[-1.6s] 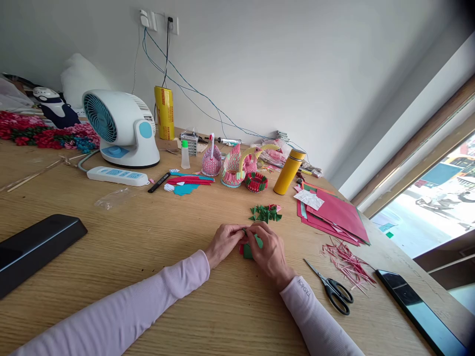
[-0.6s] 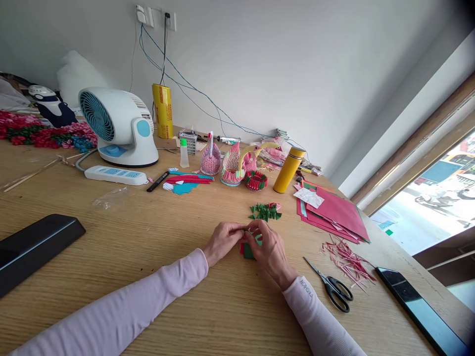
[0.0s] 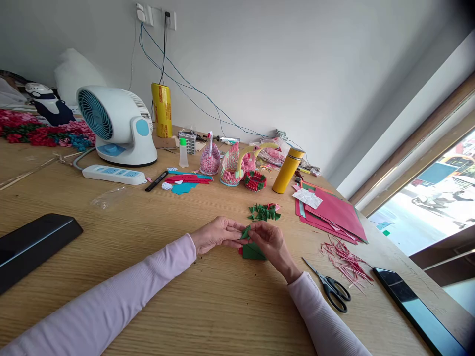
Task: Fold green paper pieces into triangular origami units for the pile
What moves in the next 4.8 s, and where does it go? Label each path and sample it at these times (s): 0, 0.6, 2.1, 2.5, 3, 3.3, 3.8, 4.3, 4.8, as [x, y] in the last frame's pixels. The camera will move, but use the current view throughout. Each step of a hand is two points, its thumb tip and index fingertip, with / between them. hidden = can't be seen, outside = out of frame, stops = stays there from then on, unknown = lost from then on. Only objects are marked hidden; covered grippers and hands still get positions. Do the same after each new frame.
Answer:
left hand: [246, 236]/[250, 232] [247, 234]/[243, 231] [247, 226]/[245, 229] [244, 225]/[247, 226] [245, 226]/[248, 226] [245, 226]/[249, 225] [248, 227]/[249, 228] [249, 227]/[249, 233] [251, 236]/[248, 234]
right hand: [249, 233]/[249, 232] [248, 234]/[247, 225] [249, 227]/[241, 223] stops

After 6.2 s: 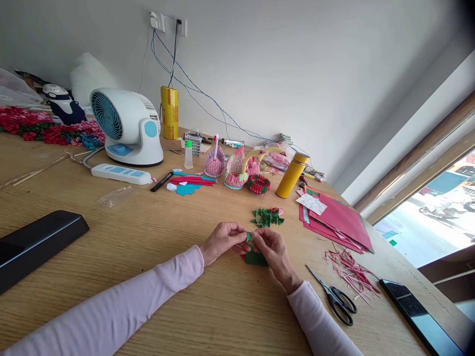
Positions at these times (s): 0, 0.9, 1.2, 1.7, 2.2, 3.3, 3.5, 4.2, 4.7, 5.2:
green rectangular paper slip: [255, 258] [255, 258] [255, 258] [255, 258] [255, 258] [260, 242] [258, 231] [256, 235] [258, 229] [256, 229]
left hand: [251, 234]/[249, 237] [249, 239]/[246, 240] [249, 242]/[243, 244] [248, 246]/[240, 246] [250, 243]/[249, 235] [252, 242]/[248, 241] [250, 232]/[245, 238] [248, 233]/[253, 234] [246, 237]/[250, 233] [251, 235]/[245, 232]
right hand: [253, 234]/[252, 240] [252, 236]/[250, 239] [251, 239]/[247, 243] [255, 243]/[256, 244] [275, 223]/[270, 229] [257, 242]/[256, 223] [260, 235]/[258, 233] [264, 234]/[263, 234] [261, 233]/[259, 232] [259, 233]/[258, 231]

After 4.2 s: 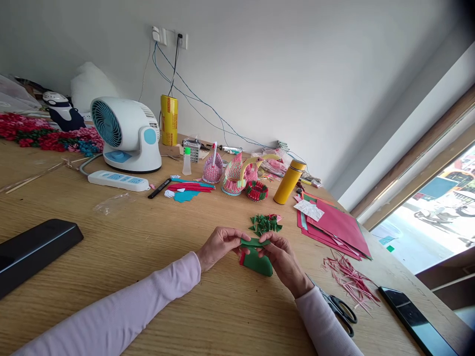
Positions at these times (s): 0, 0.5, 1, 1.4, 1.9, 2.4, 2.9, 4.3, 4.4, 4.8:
green rectangular paper slip: [255, 243] [256, 237] [255, 238] [254, 235] [253, 236] [250, 239] [252, 239] [256, 238] [257, 238] [253, 231]
left hand: [246, 241]/[251, 242] [244, 245]/[249, 240] [249, 242]/[243, 240] [248, 240]/[244, 243] [249, 238]/[239, 238] [251, 243]/[250, 248] [251, 244]/[251, 248] [251, 246]/[248, 256] [251, 246]/[249, 255] [250, 239]/[248, 250]
right hand: [262, 241]/[262, 242] [259, 240]/[258, 240] [257, 240]/[256, 239] [260, 239]/[264, 241] [260, 239]/[265, 244] [257, 242]/[263, 242] [257, 242]/[263, 232] [253, 244]/[256, 227] [254, 243]/[257, 226] [269, 231]/[270, 225]

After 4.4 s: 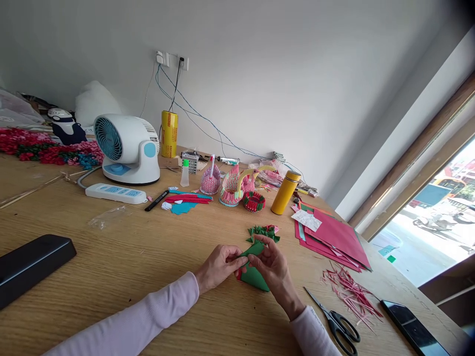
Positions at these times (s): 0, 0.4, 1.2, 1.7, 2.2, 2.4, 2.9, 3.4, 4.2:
green rectangular paper slip: [252, 251] [249, 245] [246, 258] [243, 258] [245, 253] [245, 253] [245, 254] [243, 253] [245, 258]
left hand: [248, 259]/[246, 270] [247, 253]/[246, 264] [247, 252]/[246, 251] [242, 253]/[245, 252] [248, 258]/[249, 257] [248, 255]/[249, 257] [248, 254]/[250, 258] [248, 254]/[247, 257] [249, 254]/[251, 254]
right hand: [251, 256]/[255, 238] [266, 244]/[267, 237] [253, 253]/[251, 254] [251, 256]/[246, 255] [250, 256]/[251, 255] [248, 259]/[251, 258] [248, 261]/[250, 256] [248, 260]/[250, 256] [245, 264]/[248, 260]

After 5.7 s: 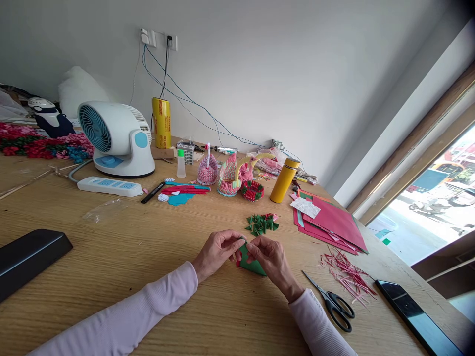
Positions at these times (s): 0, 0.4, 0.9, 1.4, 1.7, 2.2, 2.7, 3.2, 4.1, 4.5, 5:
green rectangular paper slip: [244, 247] [244, 247] [244, 243] [245, 245] [244, 246] [245, 247] [244, 247] [237, 242] [239, 235] [240, 237] [242, 237]
right hand: [249, 245]/[249, 254] [248, 245]/[249, 253] [247, 244]/[247, 248] [251, 241]/[243, 239] [251, 242]/[242, 239] [251, 241]/[242, 239] [250, 242]/[242, 240] [251, 240]/[243, 240] [250, 244]/[246, 247] [250, 241]/[250, 246] [249, 240]/[251, 247]

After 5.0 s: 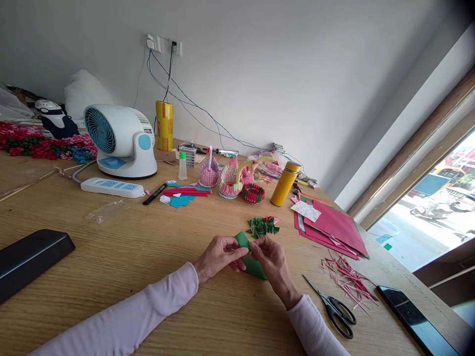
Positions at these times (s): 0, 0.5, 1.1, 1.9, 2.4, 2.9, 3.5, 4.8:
green rectangular paper slip: [243, 240] [245, 238] [245, 249] [245, 254] [248, 252] [249, 253] [250, 243] [247, 241]
left hand: [249, 249]/[248, 256] [247, 245]/[247, 245] [247, 247]/[247, 252] [248, 249]/[246, 254] [247, 250]/[246, 250] [248, 245]/[246, 246] stops
right hand: [250, 243]/[252, 250] [249, 247]/[251, 243] [250, 250]/[248, 247] [250, 248]/[248, 252] [252, 248]/[249, 250] [254, 245]/[249, 249] [249, 246]/[251, 245] [250, 244]/[252, 240]

